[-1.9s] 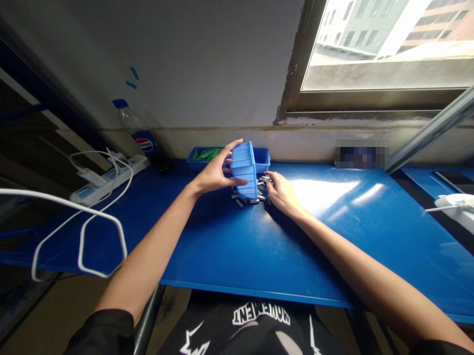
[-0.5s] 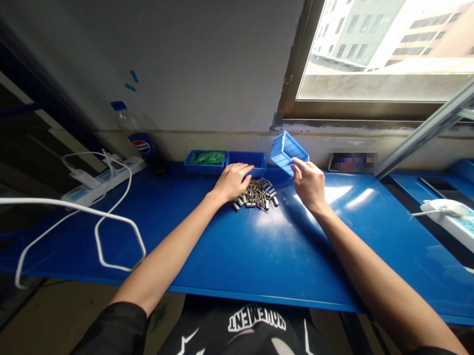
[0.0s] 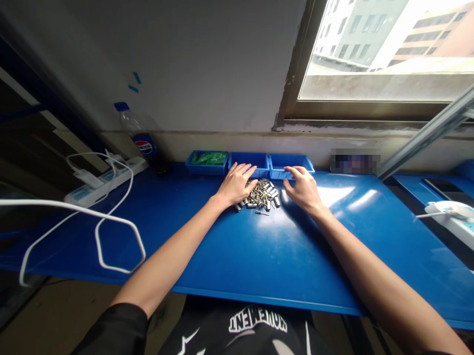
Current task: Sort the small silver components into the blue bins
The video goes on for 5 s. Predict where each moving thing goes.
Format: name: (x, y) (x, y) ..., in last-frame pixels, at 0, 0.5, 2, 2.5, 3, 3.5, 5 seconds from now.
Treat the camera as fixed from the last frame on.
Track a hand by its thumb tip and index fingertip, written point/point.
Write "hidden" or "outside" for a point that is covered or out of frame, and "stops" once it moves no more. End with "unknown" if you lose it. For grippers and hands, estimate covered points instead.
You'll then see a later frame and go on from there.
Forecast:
blue plastic bin: (207, 163) (207, 163) (203, 156) (217, 159) (231, 152) (262, 167) (198, 155)
left hand: (257, 181)/(257, 168) (259, 182)/(256, 167) (216, 167)/(221, 158) (231, 170)/(228, 154) (249, 176)/(230, 142) (268, 186)/(253, 151) (212, 173)/(211, 179)
right hand: (285, 179)/(283, 168) (286, 180)/(282, 167) (230, 166)/(235, 166) (227, 174)/(227, 146) (246, 174)/(238, 158) (269, 175)/(266, 193) (216, 164)/(217, 165)

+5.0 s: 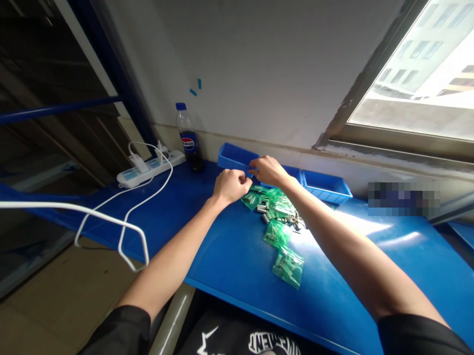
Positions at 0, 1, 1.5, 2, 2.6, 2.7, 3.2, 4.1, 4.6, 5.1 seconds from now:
blue plastic bin: (238, 160) (246, 168) stops
small green parts bag: (288, 267) (288, 267) (288, 267) (292, 251) (289, 198) (287, 198) (287, 199) (287, 199) hidden hidden
small green parts bag: hidden hidden hidden hidden hidden hidden hidden hidden (278, 197) (270, 170)
left hand: (247, 179)/(244, 185) (278, 190)/(283, 189) (288, 225)/(292, 214) (289, 225)/(284, 215) (273, 190)/(272, 184) (272, 189)/(274, 185) (271, 189)/(272, 193) (277, 197)/(286, 193) (289, 199)/(291, 186) (274, 173)/(270, 183)
right hand: (251, 171)/(251, 172) (319, 206)/(316, 202) (314, 207)/(315, 206) (296, 254)/(304, 250) (298, 192)/(307, 201) (303, 191)/(310, 201) (310, 205)/(322, 218) (304, 206)/(294, 202) (321, 196)/(313, 194) (316, 193)/(312, 193)

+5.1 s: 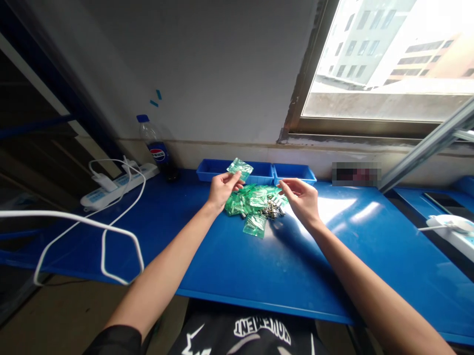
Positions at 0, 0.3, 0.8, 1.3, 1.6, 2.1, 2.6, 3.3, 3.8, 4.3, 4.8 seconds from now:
small green parts bag: hidden (286, 198) (296, 194) (267, 189) (262, 186) hidden hidden hidden hidden hidden hidden
small green parts bag: hidden hidden hidden hidden hidden (279, 196) (282, 194) (266, 188) hidden hidden hidden
left hand: (243, 172)/(242, 181) (229, 168)/(232, 172) (255, 185)/(257, 190) (267, 195)/(263, 199) (260, 188)/(256, 195) (225, 168)/(223, 173) (257, 183)/(254, 187) (267, 195)/(258, 203) (228, 166)/(231, 170) (252, 178)/(254, 185) (264, 191)/(261, 188)
right hand: (281, 183)/(279, 184) (291, 191)/(289, 191) (299, 196)/(293, 191) (273, 189)/(277, 190) (276, 186)/(273, 183) (283, 200)/(285, 195) (291, 198)/(286, 192) (275, 189)/(279, 186) (284, 197)/(277, 189) (288, 186)/(284, 186) (282, 184)/(284, 182)

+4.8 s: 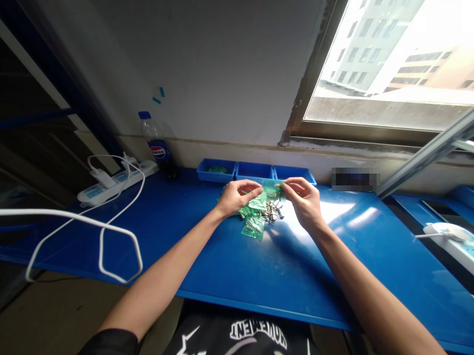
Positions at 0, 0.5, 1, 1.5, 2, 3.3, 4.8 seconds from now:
small green parts bag: (272, 189) (243, 168) hidden hidden hidden hidden hidden
small green parts bag: hidden hidden hidden (262, 197) (228, 167) hidden hidden
left hand: (265, 192)/(261, 189) (239, 172)/(237, 176) (233, 172)/(227, 175) (262, 196)/(260, 195) (229, 168)/(227, 173) (251, 185)/(247, 192) (249, 186)/(248, 182)
right hand: (283, 186)/(285, 185) (272, 195)/(270, 191) (268, 199)/(262, 197) (271, 193)/(271, 190) (271, 193)/(266, 188) (264, 169)/(261, 166) (261, 176)/(261, 173)

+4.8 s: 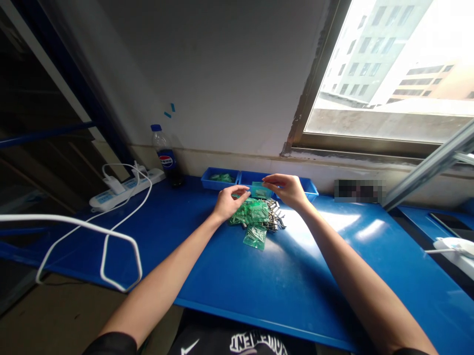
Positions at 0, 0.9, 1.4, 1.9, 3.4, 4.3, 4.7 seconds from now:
small green parts bag: (260, 189) (229, 176) hidden hidden hidden hidden hidden
small green parts bag: hidden hidden (254, 211) (253, 212) (246, 183) hidden hidden
left hand: (252, 194)/(250, 190) (228, 176)/(228, 180) (234, 179)/(238, 182) (235, 181)/(239, 184) (244, 184)/(243, 190) (238, 201)/(240, 192) (235, 187)/(241, 184)
right hand: (263, 185)/(263, 182) (253, 195)/(252, 192) (252, 201)/(247, 197) (245, 203)/(243, 199) (255, 183)/(255, 180) (255, 189)/(254, 187) (254, 189)/(254, 187)

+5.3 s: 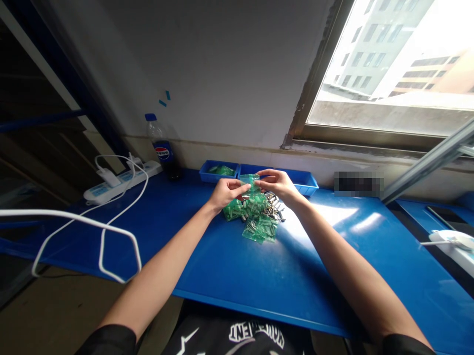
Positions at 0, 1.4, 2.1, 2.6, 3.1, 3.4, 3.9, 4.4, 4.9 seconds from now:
small green parts bag: hidden (252, 200) (252, 194) (251, 183) (225, 171) hidden hidden hidden hidden
small green parts bag: hidden hidden hidden (258, 203) (257, 202) (256, 201) (254, 188) (251, 182) (222, 171)
left hand: (254, 187)/(250, 190) (254, 210)/(253, 191) (253, 198)/(249, 187) (253, 189)/(248, 194) (225, 169)/(228, 176) (235, 173)/(236, 181) (256, 196)/(250, 201) (251, 186)/(246, 192) (227, 169)/(228, 174)
right hand: (255, 184)/(255, 177) (260, 201)/(262, 196) (257, 201)/(259, 194) (255, 190)/(258, 190) (258, 204)/(259, 194) (259, 205)/(258, 194) (260, 188)/(261, 181) (259, 184)/(260, 178) (260, 182)/(261, 180)

